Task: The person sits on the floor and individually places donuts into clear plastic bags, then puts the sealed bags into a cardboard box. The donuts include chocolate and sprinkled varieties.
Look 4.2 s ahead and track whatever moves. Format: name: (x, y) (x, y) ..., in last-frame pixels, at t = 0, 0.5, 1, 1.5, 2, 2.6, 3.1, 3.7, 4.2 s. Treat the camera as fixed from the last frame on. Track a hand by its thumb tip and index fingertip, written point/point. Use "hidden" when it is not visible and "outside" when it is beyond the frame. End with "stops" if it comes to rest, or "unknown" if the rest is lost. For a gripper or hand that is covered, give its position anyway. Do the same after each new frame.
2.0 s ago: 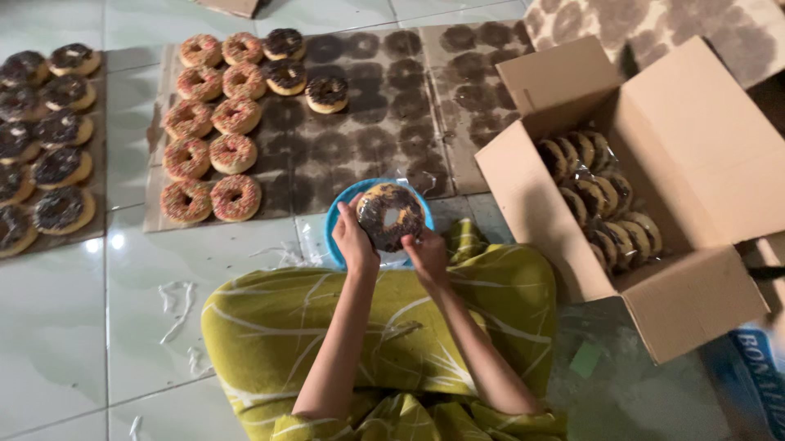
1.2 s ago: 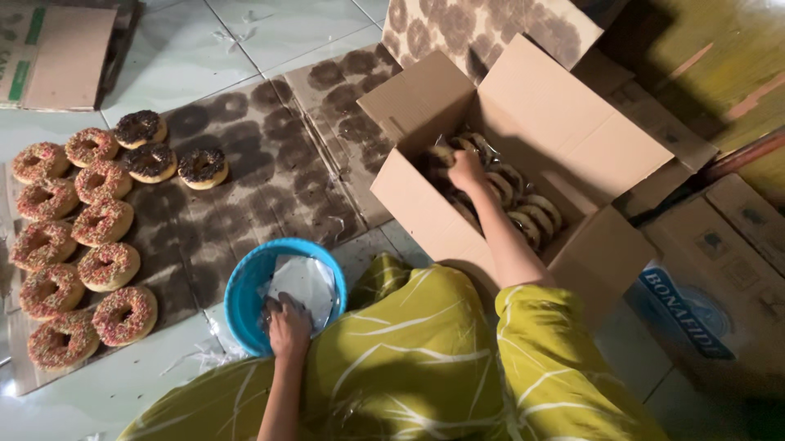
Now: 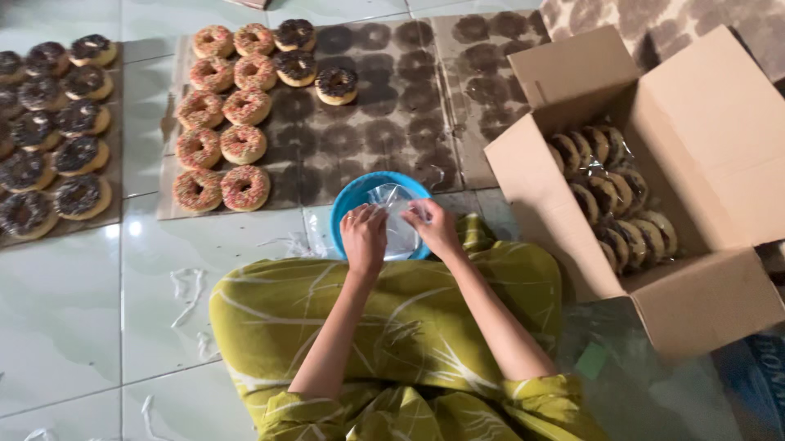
clear plastic bag: (396, 211) (395, 236) (387, 233) (392, 279) (313, 285) (373, 227) (317, 176) (326, 182) (330, 183)
left hand: (384, 216)/(382, 211) (388, 220)/(347, 186) (370, 206)/(366, 213) (362, 219)/(376, 232) (320, 244)/(337, 251) (301, 200)/(338, 184) (282, 159)/(295, 153) (294, 164)/(307, 161) (299, 165)/(313, 163)
right hand: (403, 215)/(410, 207) (407, 221)/(407, 220) (416, 221)/(414, 221) (390, 216)/(399, 233) (326, 276)/(287, 276) (330, 240)/(327, 204) (368, 158)/(367, 154) (336, 121)/(370, 84) (331, 129)/(357, 76)

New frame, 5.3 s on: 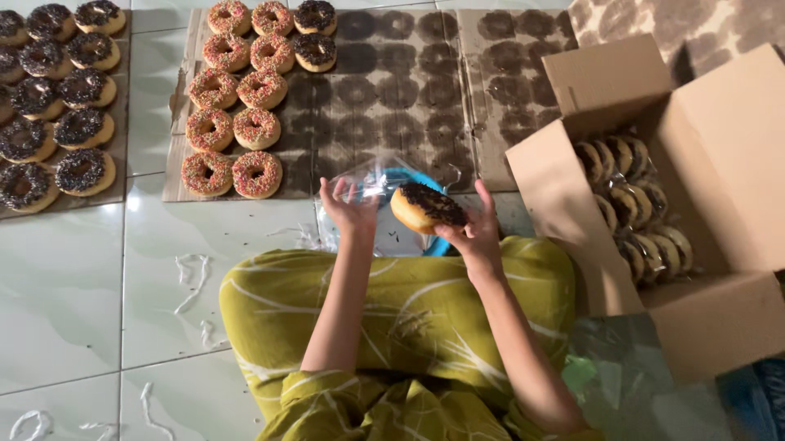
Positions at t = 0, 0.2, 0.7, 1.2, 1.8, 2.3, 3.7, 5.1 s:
chocolate sprinkle donut: (428, 208) (434, 229) (424, 224) (404, 213) (395, 217) (399, 220) (429, 255) (438, 249)
clear plastic bag: (368, 185) (413, 216) (421, 225) (403, 213) (394, 217) (398, 220) (426, 245) (434, 241)
left hand: (325, 180)/(344, 176) (364, 201)/(365, 175) (409, 229)/(417, 218) (399, 228)/(399, 210) (349, 203)/(390, 188) (360, 200)/(390, 194) (401, 224)/(404, 225) (387, 225)/(390, 229)
right hand: (439, 229)/(476, 180) (439, 244)/(487, 201) (426, 262)/(476, 212) (448, 234)/(446, 232) (414, 267)/(414, 261) (400, 285)/(405, 283) (461, 232)/(452, 236) (477, 219)/(474, 221)

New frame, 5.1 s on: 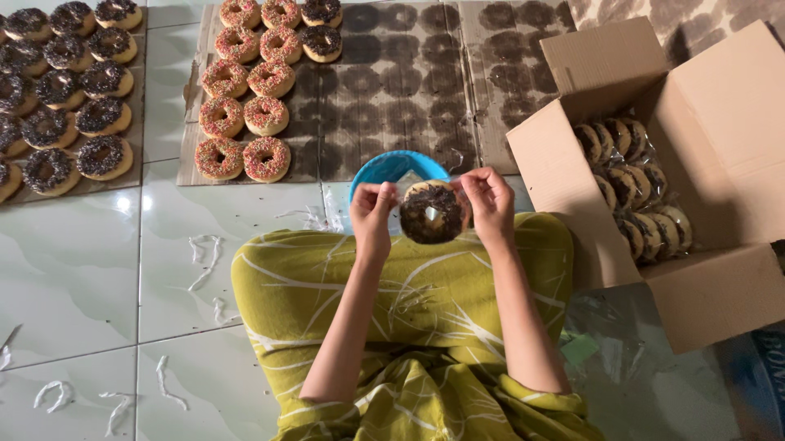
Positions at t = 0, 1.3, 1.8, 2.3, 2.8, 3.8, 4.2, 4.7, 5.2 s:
chocolate sprinkle donut: (430, 213) (630, 113) (637, 99) (654, 117) stops
clear plastic bag: (428, 208) (629, 109) (636, 99) (655, 117) stops
clear plastic bag: hidden hidden hidden hidden (399, 205) (426, 201) (400, 206) (416, 232) (422, 234)
left hand: (381, 188)/(384, 192) (378, 176)/(372, 172) (396, 214)/(385, 203) (387, 215)/(385, 215) (387, 211)/(382, 198) (426, 192)/(419, 182) (383, 196)/(372, 162) (412, 185)/(408, 182) (407, 180)/(411, 185)
right hand: (465, 178)/(462, 180) (623, 128)/(634, 132) (633, 107)/(652, 85) (515, 122)/(516, 132) (472, 179)/(485, 165) (433, 202)/(434, 188) (449, 183)/(441, 181) (420, 201)/(417, 197) (448, 182)/(417, 190)

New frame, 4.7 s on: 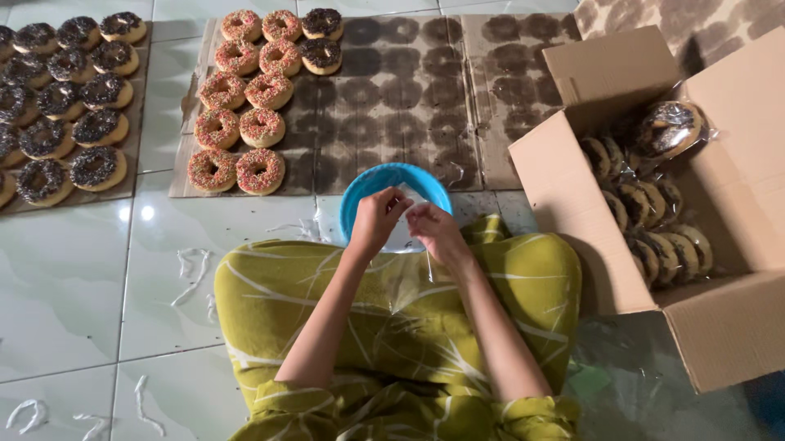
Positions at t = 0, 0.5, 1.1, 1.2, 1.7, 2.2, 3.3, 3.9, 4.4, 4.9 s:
chocolate sprinkle donut: (321, 55) (321, 55) (321, 55) (321, 55) (321, 55) (321, 55) (355, 99) (387, 196) (396, 216) (389, 210)
clear plastic bag: (411, 251) (418, 253) (378, 213) (376, 206) (384, 201) (338, 171) (336, 181) (332, 188) (392, 213) (390, 216)
left hand: (405, 202)/(400, 200) (401, 197)/(406, 202) (411, 208)/(434, 204) (408, 205)/(434, 202) (367, 166)/(389, 158) (287, 156)/(301, 151) (293, 160)/(314, 158) (296, 170)/(308, 161) (366, 205)/(354, 195) (379, 213)/(388, 210)
right hand: (414, 218)/(412, 214) (443, 198)/(411, 207) (403, 208)/(361, 193) (405, 197)/(368, 183) (353, 210)/(377, 162) (371, 137)/(372, 127) (358, 105)/(387, 78) (405, 211)/(426, 164) (392, 237)/(431, 188) (385, 239)/(418, 190)

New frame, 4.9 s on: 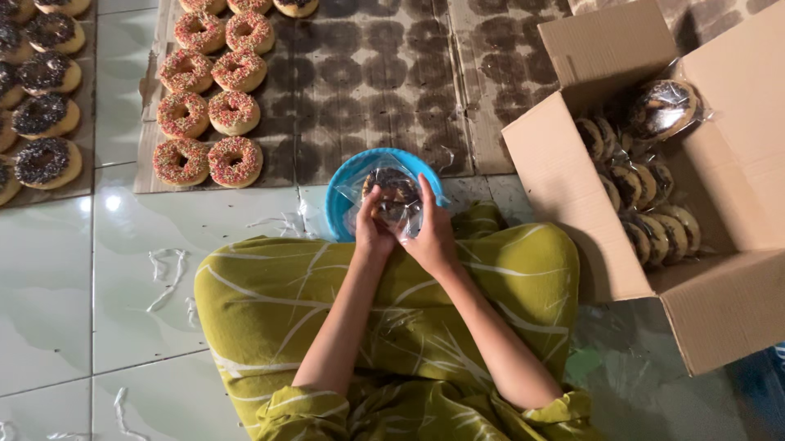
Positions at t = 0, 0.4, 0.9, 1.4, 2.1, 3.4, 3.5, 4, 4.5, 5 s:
chocolate sprinkle donut: (391, 192) (386, 186) (396, 179) (372, 179) (360, 179) (420, 221) (419, 222) (400, 217) (399, 205) (436, 220)
clear plastic bag: (391, 198) (388, 195) (395, 184) (373, 186) (363, 189) (417, 212) (418, 213) (399, 207) (399, 201) (435, 221)
left hand: (379, 195)/(387, 191) (387, 196)/(396, 187) (392, 197)/(379, 185) (328, 166)/(374, 158) (325, 164)/(359, 162) (391, 191)/(403, 190) (392, 189)/(400, 188) (367, 180)/(369, 183) (370, 183)/(367, 187) (374, 192)/(380, 174)
right hand: (388, 223)/(423, 172) (408, 219)/(438, 174) (439, 190)/(434, 193) (386, 233)/(385, 215) (381, 262)/(379, 265) (449, 191)/(460, 198) (447, 196)/(446, 197) (435, 203)/(433, 196) (436, 198)/(428, 188) (458, 181)/(456, 183)

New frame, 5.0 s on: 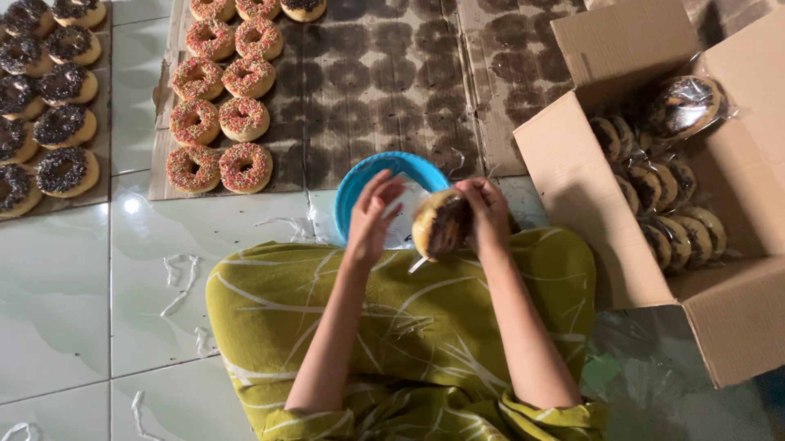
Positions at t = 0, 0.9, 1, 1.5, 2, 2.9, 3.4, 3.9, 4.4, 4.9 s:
chocolate sprinkle donut: (442, 224) (463, 174) (536, 148) (657, 101) (654, 115) stops
clear plastic bag: (440, 225) (461, 170) (529, 150) (655, 98) (652, 115) stops
left hand: (379, 197)/(385, 178) (366, 200)/(347, 184) (368, 205)/(347, 189) (406, 229)/(392, 202) (394, 225)/(393, 228) (394, 196)/(383, 189) (395, 201)/(389, 189) (396, 186)/(389, 186) (393, 179)/(392, 183) (398, 184)/(404, 189)
right hand: (464, 184)/(461, 187) (459, 191)/(465, 175) (526, 162)/(537, 164) (639, 112)/(665, 89) (546, 130)/(580, 115) (415, 191)/(418, 192) (404, 200)/(406, 188) (419, 182)/(418, 177) (420, 183)/(422, 196) (438, 170)/(443, 197)

